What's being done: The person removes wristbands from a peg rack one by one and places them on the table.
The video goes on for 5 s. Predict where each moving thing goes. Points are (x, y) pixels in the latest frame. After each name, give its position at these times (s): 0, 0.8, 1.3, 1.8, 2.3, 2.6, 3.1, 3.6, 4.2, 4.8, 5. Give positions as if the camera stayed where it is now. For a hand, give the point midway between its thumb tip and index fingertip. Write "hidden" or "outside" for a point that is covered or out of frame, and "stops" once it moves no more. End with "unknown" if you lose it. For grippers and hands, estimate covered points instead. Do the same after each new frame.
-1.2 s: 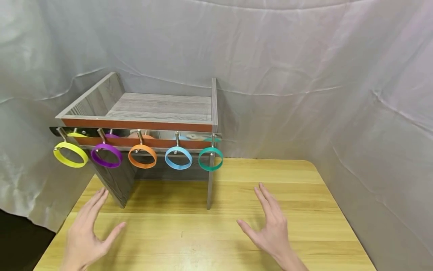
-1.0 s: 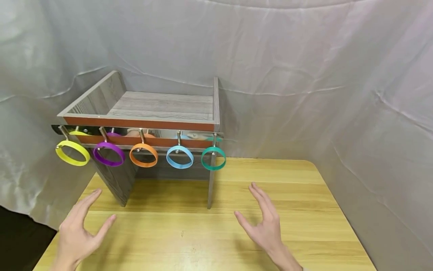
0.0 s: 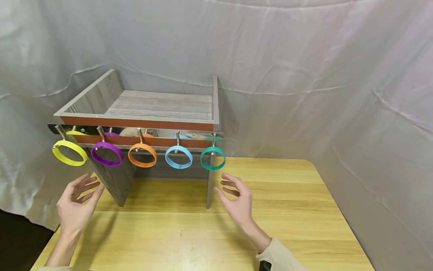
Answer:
gray wooden peg rack: (152, 135) (152, 135) (152, 136) (152, 136) (153, 137) (155, 137) (156, 138) (157, 138) (158, 138) stops
teal green wristband: (212, 158) (212, 158) (212, 158) (212, 158) (213, 158) (216, 159) (218, 159) (220, 159) (222, 159) (224, 158) (227, 159)
light blue wristband: (179, 157) (179, 157) (179, 157) (179, 157) (180, 157) (183, 158) (186, 158) (187, 158) (189, 158) (190, 158) (193, 158)
orange wristband: (142, 155) (142, 155) (142, 155) (142, 155) (145, 155) (150, 157) (153, 157) (157, 156) (159, 156) (161, 156) (165, 156)
left hand: (97, 181) (103, 178) stops
right hand: (220, 182) (210, 179) (210, 176) (210, 176) (211, 177) stops

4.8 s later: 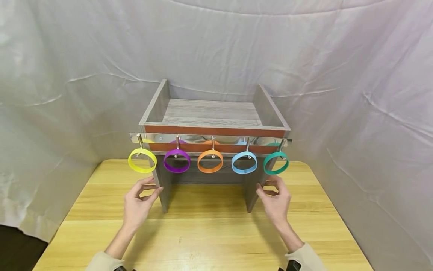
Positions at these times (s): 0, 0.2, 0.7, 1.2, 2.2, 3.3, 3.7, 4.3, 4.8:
teal green wristband: (275, 163) (278, 163) (279, 163) (279, 163) (279, 163) (278, 163) (276, 164) (279, 167) (282, 169)
right hand: (263, 181) (263, 181) (263, 180) (263, 181) (276, 181) (287, 162) (286, 165) (289, 164) (292, 166)

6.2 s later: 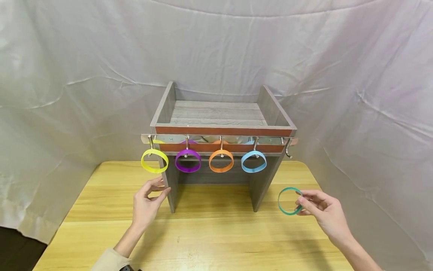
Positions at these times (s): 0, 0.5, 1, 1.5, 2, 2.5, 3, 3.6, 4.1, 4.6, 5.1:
teal green wristband: (290, 201) (286, 214) (277, 228) (271, 235) stops
right hand: (300, 198) (293, 210) (284, 222) (276, 228) (275, 229) (277, 226) (280, 198) (278, 173) (269, 166) (263, 166) (263, 167)

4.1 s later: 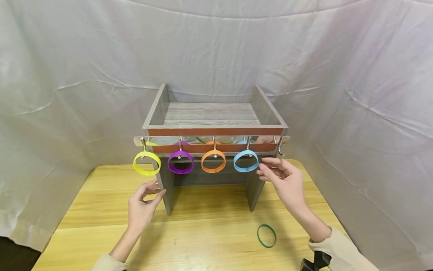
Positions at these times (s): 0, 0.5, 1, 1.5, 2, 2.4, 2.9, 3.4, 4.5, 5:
light blue wristband: (246, 161) (246, 161) (245, 163) (246, 164) (248, 165) (253, 176) (257, 191) (257, 204) (239, 234) (236, 240)
right hand: (263, 165) (257, 165) (257, 166) (259, 165) (261, 165) (266, 175) (269, 189) (268, 201) (249, 228) (244, 233)

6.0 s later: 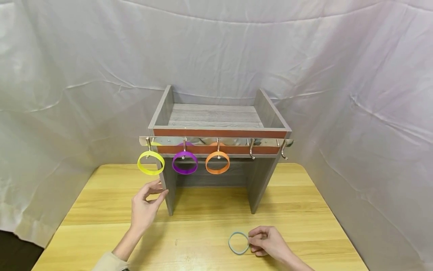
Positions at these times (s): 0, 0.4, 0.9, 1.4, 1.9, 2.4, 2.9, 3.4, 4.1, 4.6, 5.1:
orange wristband: (217, 163) (217, 163) (217, 163) (217, 163) (216, 163) (215, 165) (214, 166) (215, 168) (217, 170) (220, 184) (220, 200)
right hand: (250, 238) (250, 218) (245, 191) (239, 174) (231, 167) (226, 167) (227, 169) (227, 170) (230, 170) (233, 182) (232, 198)

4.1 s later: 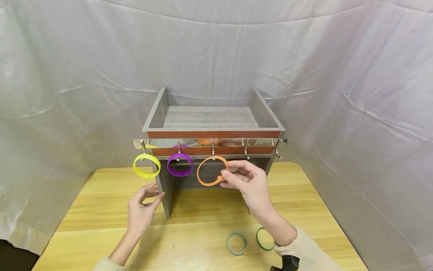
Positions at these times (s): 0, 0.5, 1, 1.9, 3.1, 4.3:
orange wristband: (212, 171) (216, 185) (217, 201) (213, 227) (206, 249) (206, 250)
right hand: (225, 170) (229, 183) (228, 198) (222, 223) (213, 243) (239, 214)

